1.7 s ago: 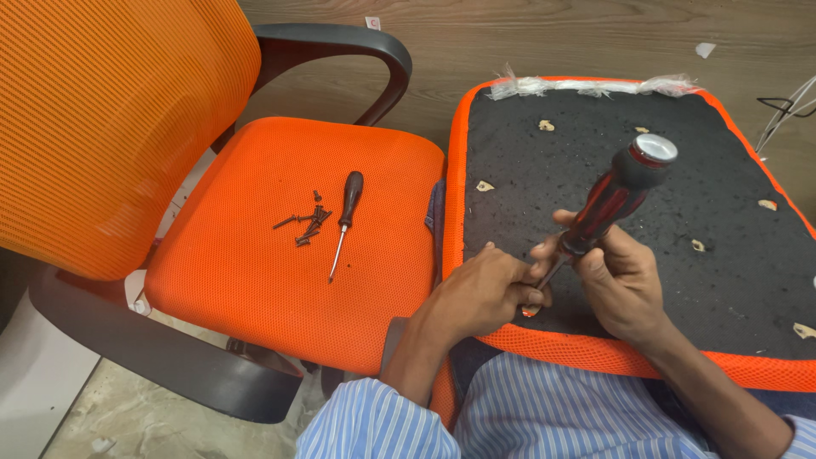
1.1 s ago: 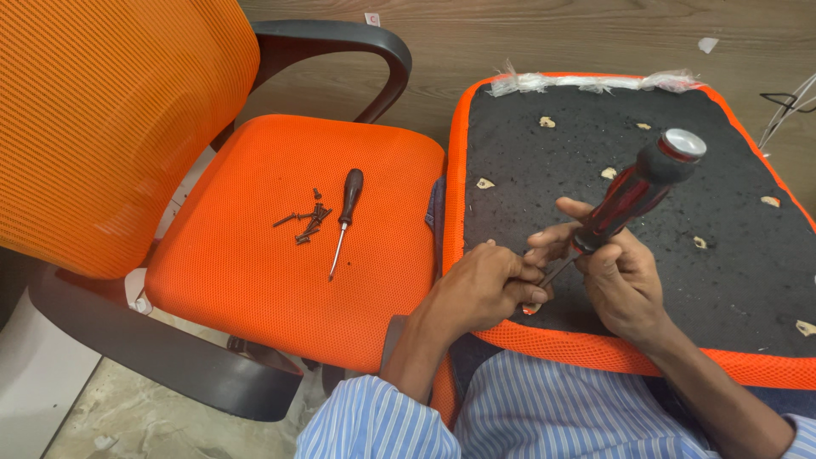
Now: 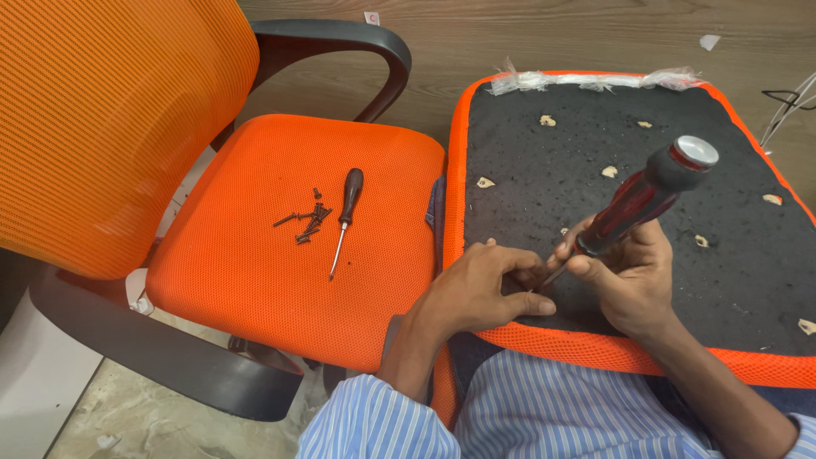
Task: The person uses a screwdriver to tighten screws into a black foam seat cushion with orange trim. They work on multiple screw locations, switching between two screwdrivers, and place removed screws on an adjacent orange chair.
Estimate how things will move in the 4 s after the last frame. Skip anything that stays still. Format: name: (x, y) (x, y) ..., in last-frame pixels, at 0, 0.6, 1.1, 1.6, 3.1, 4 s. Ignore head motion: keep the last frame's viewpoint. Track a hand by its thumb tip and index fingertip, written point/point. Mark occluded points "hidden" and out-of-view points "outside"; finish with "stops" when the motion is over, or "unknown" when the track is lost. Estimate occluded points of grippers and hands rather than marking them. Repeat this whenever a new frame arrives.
large red and black screwdriver: (632, 208) (579, 204) (637, 212) (629, 207) (594, 209) (630, 219)
left hand: (551, 308)/(535, 294) (537, 285)/(540, 299) (545, 299)/(539, 304) (542, 284)/(541, 302) (536, 288)/(547, 301) (551, 310)/(538, 297)
right hand: (576, 262)/(588, 226) (587, 270)/(557, 226) (582, 267)/(595, 219) (607, 251)/(568, 226) (570, 265)/(576, 237) (588, 276)/(577, 232)

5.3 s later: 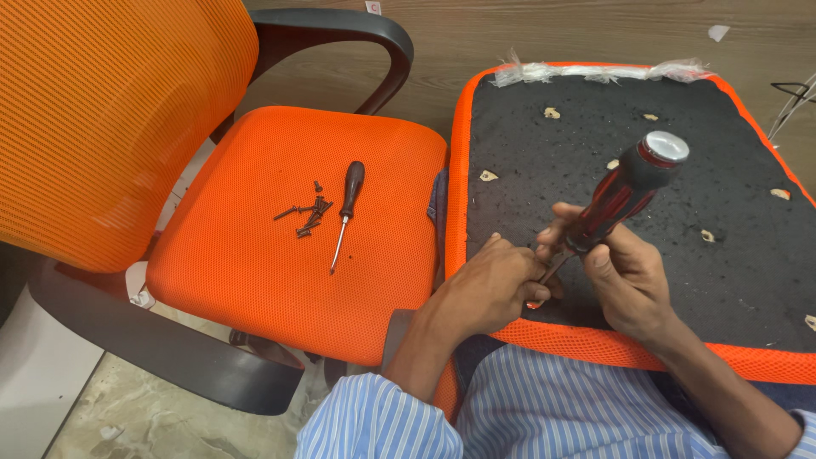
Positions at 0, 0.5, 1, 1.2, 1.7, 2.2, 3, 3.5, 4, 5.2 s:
large red and black screwdriver: (613, 204) (629, 199) (618, 199) (616, 202) (616, 201) (617, 194) (618, 219) (598, 228) (586, 205) (614, 214)
left hand: (549, 290)/(551, 297) (545, 294)/(535, 298) (537, 291)/(536, 306) (542, 304)/(537, 296) (552, 309)/(533, 302) (548, 297)/(544, 299) (544, 296)/(540, 304) (548, 298)/(538, 291) (537, 289)/(552, 295) (541, 300)/(541, 300)
right hand: (597, 257)/(562, 212) (599, 261)/(569, 216) (602, 249)/(569, 225) (598, 254)/(570, 227) (598, 253)/(570, 227) (608, 240)/(570, 210) (616, 267)/(549, 225) (564, 278)/(557, 245) (582, 250)/(553, 227) (608, 244)/(550, 233)

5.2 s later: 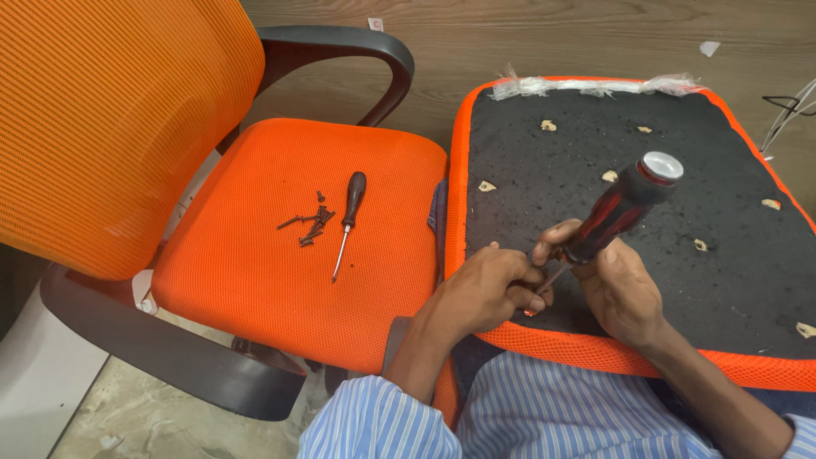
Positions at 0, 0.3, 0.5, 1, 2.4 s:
large red and black screwdriver: (611, 218) (612, 214) (615, 213) (593, 210) (592, 209)
right hand: (606, 248)/(548, 237) (581, 270)/(565, 239) (579, 274)/(573, 235) (592, 251)/(551, 234) (580, 262)/(552, 230)

